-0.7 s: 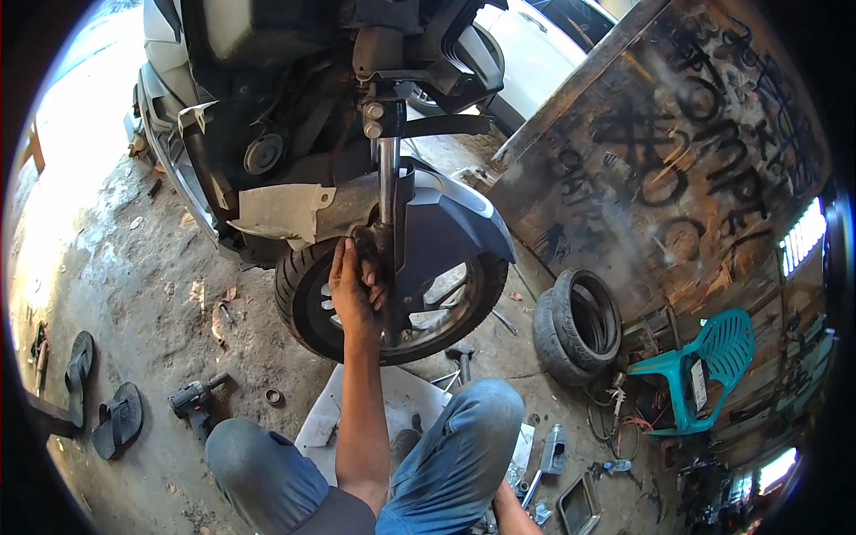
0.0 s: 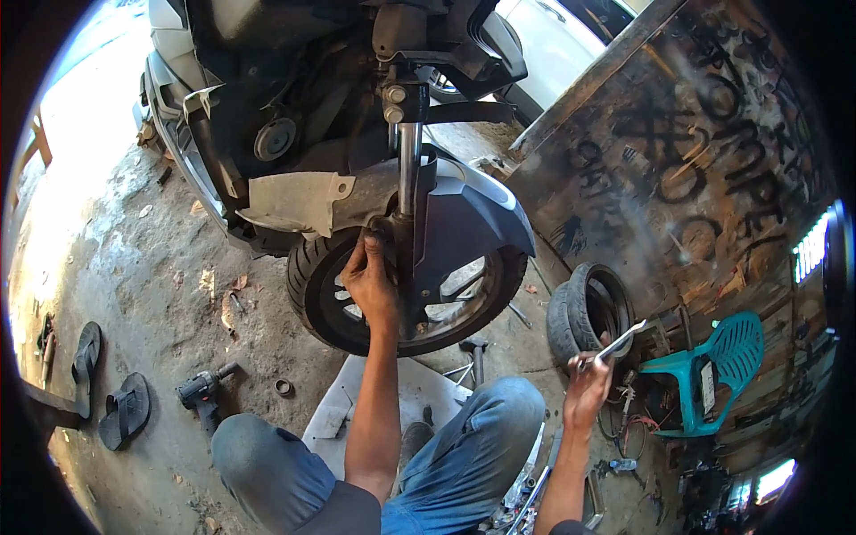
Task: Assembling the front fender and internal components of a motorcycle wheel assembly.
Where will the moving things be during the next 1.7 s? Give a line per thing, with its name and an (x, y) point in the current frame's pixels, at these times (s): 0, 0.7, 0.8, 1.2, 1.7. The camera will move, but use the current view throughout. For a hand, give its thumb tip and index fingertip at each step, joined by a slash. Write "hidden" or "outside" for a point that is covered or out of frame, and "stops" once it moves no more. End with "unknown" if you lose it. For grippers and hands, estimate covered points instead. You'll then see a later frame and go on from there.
silver metal wrench: (611, 348) (379, 270) (373, 268) (369, 267) hidden
dusty beige inner fender panel: (302, 202) (324, 197) stops
left hand: (372, 235)/(376, 227) (351, 225)/(351, 244) (349, 225)/(351, 241) (341, 224)/(348, 247) (338, 228)/(348, 247)
right hand: (603, 361)/(603, 343) (371, 296)/(378, 282) (364, 288)/(368, 271) (362, 282)/(366, 263) (356, 280)/(360, 258)

